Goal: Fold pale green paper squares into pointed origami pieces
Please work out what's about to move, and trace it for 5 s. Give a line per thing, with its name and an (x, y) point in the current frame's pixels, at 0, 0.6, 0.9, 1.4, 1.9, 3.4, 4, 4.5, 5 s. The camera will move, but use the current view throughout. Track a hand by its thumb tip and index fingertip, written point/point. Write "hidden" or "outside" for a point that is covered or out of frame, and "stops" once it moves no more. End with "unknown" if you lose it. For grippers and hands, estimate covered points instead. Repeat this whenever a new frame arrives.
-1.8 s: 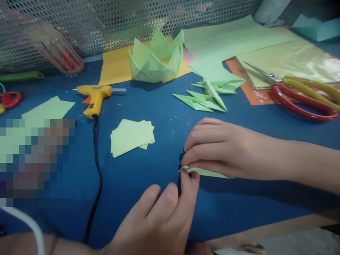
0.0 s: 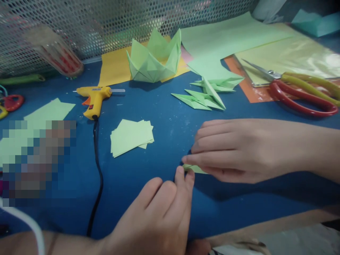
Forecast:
pale green origami paper piece: (199, 169) (209, 156) (202, 156) (193, 153) (194, 153) (189, 163) (187, 164) (191, 178) (191, 180)
left hand: (209, 230)/(193, 177) (211, 233)/(189, 175) (217, 246)/(199, 188) outside/(224, 218) (215, 249)/(227, 223) (212, 235)/(212, 205) (212, 235)/(211, 207) (199, 206)/(187, 173) (194, 204)/(186, 173)

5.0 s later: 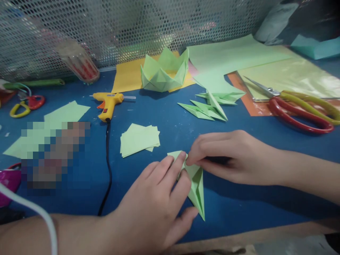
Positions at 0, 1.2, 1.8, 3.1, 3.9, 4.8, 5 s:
pale green origami paper piece: (193, 181) (193, 181) (193, 181) (189, 173) (188, 173) (186, 175) (185, 174)
left hand: (196, 203)/(189, 176) (193, 195)/(185, 157) (194, 197)/(188, 166) (172, 162)/(175, 166) (176, 160)/(172, 169) (171, 160)/(170, 169) (167, 163)/(169, 170)
right hand: (198, 161)/(191, 169) (206, 163)/(185, 168) (202, 181)/(196, 161) (189, 156)/(187, 159) (183, 157)/(185, 159) (182, 159)/(181, 161) (185, 158)/(182, 163)

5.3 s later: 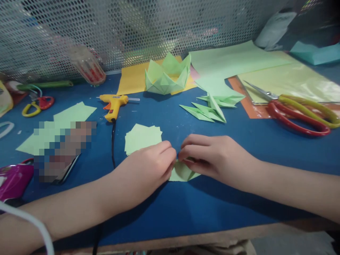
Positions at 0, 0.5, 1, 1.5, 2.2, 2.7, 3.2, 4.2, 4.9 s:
pale green origami paper piece: (184, 171) (185, 171) (186, 170) (187, 170) (188, 171) (189, 172) (192, 165) (189, 162) (186, 163)
left hand: (167, 162)/(167, 172) (172, 164)/(173, 169) (174, 156)/(173, 164) (176, 155)/(174, 166) (178, 157)/(174, 168) (178, 161)/(174, 167) (173, 157)/(172, 164) (171, 154)/(170, 162) (172, 155)/(177, 154)
right hand: (187, 157)/(184, 163) (188, 157)/(184, 162) (181, 154)/(183, 161) (180, 156)/(182, 160) (185, 154)/(184, 162) (185, 155)/(186, 162) (191, 146)/(182, 146) (194, 143)/(182, 145) (195, 149)/(193, 153)

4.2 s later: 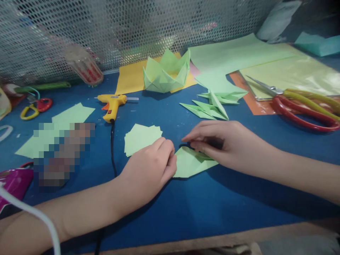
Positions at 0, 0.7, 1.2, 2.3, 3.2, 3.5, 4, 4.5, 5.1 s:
pale green origami paper piece: (191, 163) (188, 164) (188, 164) (190, 167) (190, 170) (189, 169) (191, 169) stops
left hand: (172, 155)/(171, 163) (173, 156)/(178, 155) (175, 158)/(179, 152) (170, 159)/(175, 162) (168, 161)/(173, 166) (166, 162)/(171, 168) (177, 157)/(175, 163) (177, 158)/(176, 163) (171, 158)/(175, 162)
right hand: (195, 143)/(183, 145) (197, 149)/(195, 154) (194, 149)/(176, 139) (185, 155)/(182, 156) (193, 156)/(186, 167) (194, 157)/(186, 166) (190, 154)/(184, 158) (185, 155)/(184, 158) (198, 160)/(185, 163)

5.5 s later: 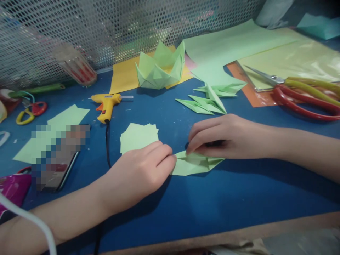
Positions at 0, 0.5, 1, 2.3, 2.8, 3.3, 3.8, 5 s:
pale green origami paper piece: (194, 164) (195, 163) (195, 162) (182, 170) (179, 149) (174, 144) stops
left hand: (166, 158)/(171, 161) (170, 159)/(172, 161) (173, 160)/(178, 161) (162, 174)/(173, 176) (173, 177)/(179, 170) (169, 183)/(184, 167) (168, 187)/(181, 172) (171, 189)/(184, 173)
right hand: (196, 149)/(190, 156) (196, 148)/(190, 155) (200, 147)/(190, 154) (183, 185)/(181, 170) (188, 165)/(191, 165) (182, 156)/(187, 162) (180, 158)/(188, 162) (182, 156)/(183, 154)

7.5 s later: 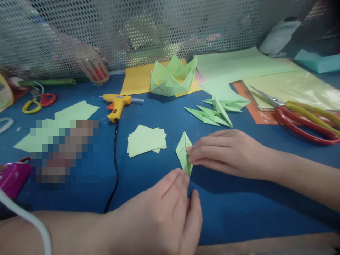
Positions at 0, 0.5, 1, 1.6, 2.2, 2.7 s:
left hand: (189, 216)/(198, 196) (190, 195)/(194, 187) (191, 195)/(196, 191) (191, 209)/(198, 195) (194, 205)/(200, 193) (187, 199)/(195, 195)
right hand: (195, 161)/(193, 162) (193, 159)/(189, 160) (192, 159)/(188, 160) (191, 158)/(191, 162) stops

